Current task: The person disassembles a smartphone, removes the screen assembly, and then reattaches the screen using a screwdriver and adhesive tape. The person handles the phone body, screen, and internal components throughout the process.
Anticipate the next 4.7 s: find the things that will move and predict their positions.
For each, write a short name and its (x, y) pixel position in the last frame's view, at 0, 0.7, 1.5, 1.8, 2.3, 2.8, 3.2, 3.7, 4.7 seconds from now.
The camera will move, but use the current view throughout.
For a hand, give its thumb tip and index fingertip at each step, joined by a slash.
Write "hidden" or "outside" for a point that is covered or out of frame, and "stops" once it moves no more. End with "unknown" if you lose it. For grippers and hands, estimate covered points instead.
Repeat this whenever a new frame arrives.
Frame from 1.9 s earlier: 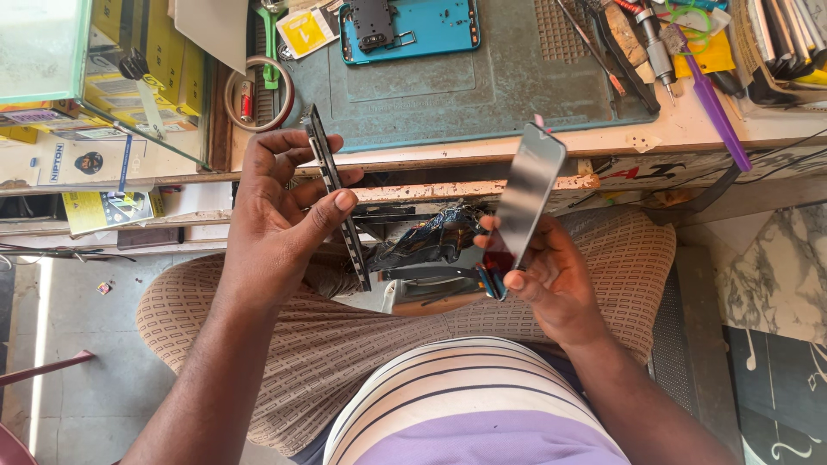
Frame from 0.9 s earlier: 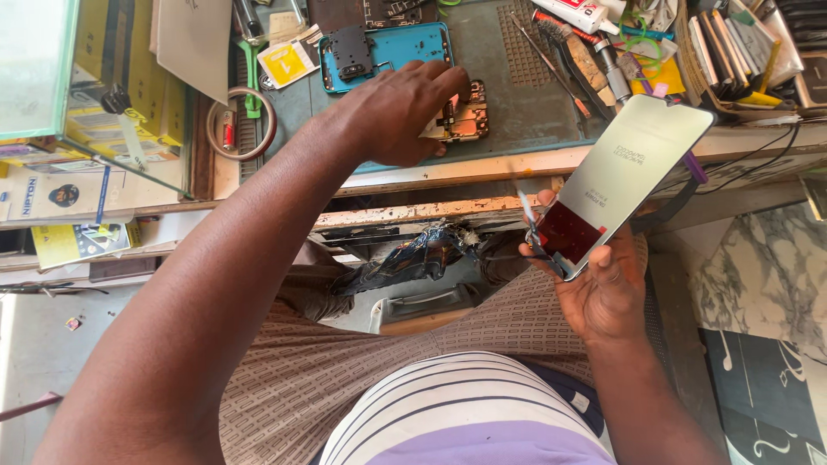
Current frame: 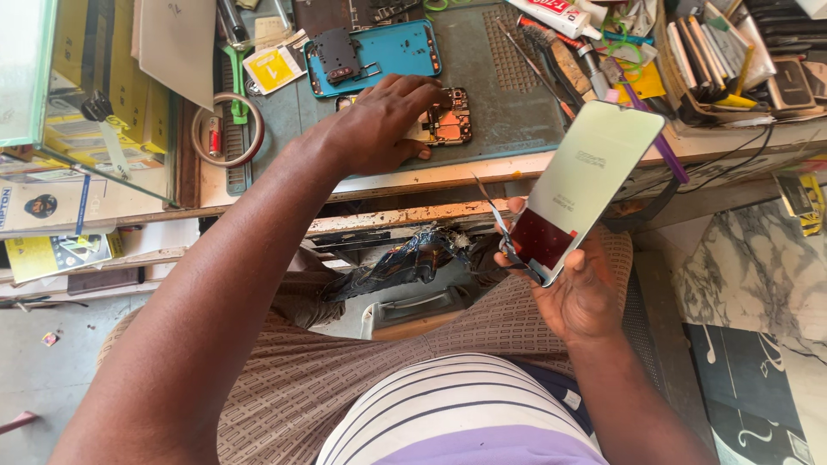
open phone body with exposed battery: (420, 123) (393, 120) stops
phone screen assembly with flex cable: (581, 191) (501, 226) (405, 245) (382, 238) (381, 238) (380, 236) (380, 235) (378, 233) (368, 233)
red translucent protective film: (541, 240) (522, 288) (422, 278) (411, 278) (408, 278) (406, 280) (408, 282) (407, 280) (459, 271)
left hand: (420, 152)/(449, 101) (419, 160)/(417, 115) (407, 251)/(402, 262) (387, 246)/(424, 225) (386, 247)/(418, 231) (388, 245)/(420, 240) (388, 241)/(419, 241) (386, 239)/(416, 222) (369, 227)/(404, 210)
right hand: (581, 255)/(546, 190) (562, 278)/(473, 237) (455, 270)/(432, 264) (436, 273)/(425, 263) (422, 276)/(421, 254) (421, 272)/(422, 254) (424, 271)/(425, 259) (426, 264)/(421, 248) (478, 295)/(486, 288)

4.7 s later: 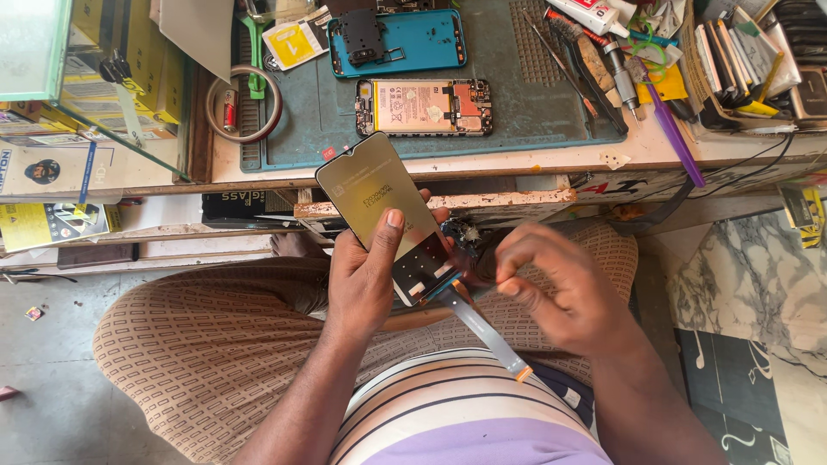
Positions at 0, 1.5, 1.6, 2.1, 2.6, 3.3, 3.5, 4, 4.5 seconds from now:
phone screen assembly with flex cable: (390, 220) (403, 231) (404, 229) (404, 227) (398, 227) (413, 240) (421, 245) (412, 234) (395, 222)
left hand: (394, 213)/(426, 199) (398, 226)/(440, 207) (391, 223)/(438, 206) (435, 241)/(440, 203) (428, 237)/(434, 204) (437, 243)/(445, 227) (438, 247)/(441, 228) (399, 215)/(436, 213) (390, 216)/(418, 203)
right hand: (498, 288)/(507, 280) (467, 299)/(463, 284) (467, 297)/(463, 282) (465, 295)/(466, 265) (458, 298)/(458, 273) (458, 292)/(461, 276) (459, 299)/(459, 286) (463, 325)/(467, 309) (468, 319)/(468, 304)

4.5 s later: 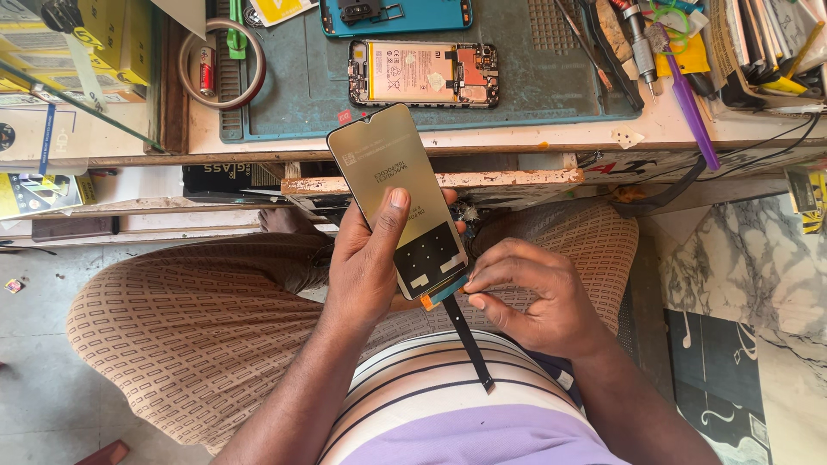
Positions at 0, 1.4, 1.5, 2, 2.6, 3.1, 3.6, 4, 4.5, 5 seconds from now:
phone screen assembly with flex cable: (398, 201) (290, 397) (292, 401) (265, 359) (265, 363) (250, 361) (250, 362) (254, 361) stops
left hand: (394, 195)/(423, 181) (226, 354)/(330, 326) (296, 380)/(330, 331) (244, 348)/(217, 286) (243, 326)/(216, 298) (216, 298)/(214, 287) (215, 295)/(218, 284) (217, 297)/(220, 286) (205, 298)/(209, 282) (213, 296)/(213, 288)
right hand: (472, 306)/(472, 290) (366, 334)/(358, 322) (344, 341)/(336, 327) (274, 298)/(240, 232) (240, 295)/(224, 286) (231, 298)/(223, 285) (230, 299)/(220, 290) stops

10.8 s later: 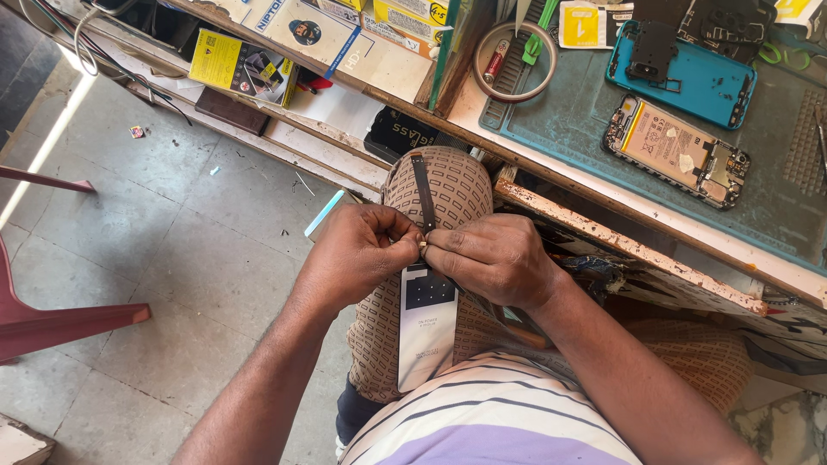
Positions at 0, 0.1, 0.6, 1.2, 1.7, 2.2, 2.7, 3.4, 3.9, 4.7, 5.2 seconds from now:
phone screen assembly with flex cable: (428, 325) (428, 325) (428, 325) (426, 322) (434, 323) (456, 318) (510, 326) (578, 335) (551, 347) (562, 359) (567, 352)
thin metal pry tool: (822, 147) (822, 147) (822, 147) (822, 147) (822, 147) (822, 147) (822, 147) (822, 147) (822, 147) outside outside
left hand: (415, 244)/(414, 242) (415, 243)/(416, 242) (417, 271)/(409, 252) (417, 272)/(412, 257) (421, 279)/(416, 264) (431, 262)/(430, 249) (499, 274)/(502, 251) (586, 265)/(597, 261) (571, 274)/(580, 275) (584, 283)/(597, 289) (590, 276)/(596, 287)
right hand: (430, 261)/(430, 255) (431, 261)/(431, 255) (428, 262)/(435, 250) (511, 247)/(511, 237) (530, 281)/(504, 270) (488, 267)/(492, 231) (542, 294)/(546, 238) (639, 281)/(648, 272) (745, 286)/(748, 282) (794, 216)/(805, 217) (819, 280)/outside

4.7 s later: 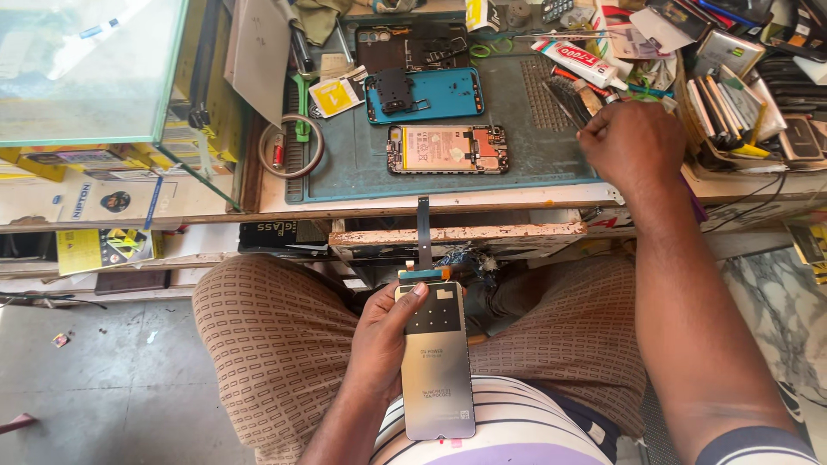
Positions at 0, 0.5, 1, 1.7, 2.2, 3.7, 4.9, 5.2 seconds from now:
thin metal pry tool: (566, 108) (592, 168) (545, 231) (542, 227) (551, 235) (524, 224) (532, 224) (535, 230)
left hand: (421, 286)/(441, 283) (426, 277)/(440, 282) (437, 274)/(451, 274) (437, 276)/(451, 285) (435, 275)/(449, 287) stops
right hand: (583, 139)/(592, 136) (587, 190)/(589, 164) (487, 257)/(492, 244) (482, 258)/(489, 241) (480, 261)/(489, 246) (476, 254)/(483, 240) (477, 254)/(487, 238) (473, 264)/(485, 245)

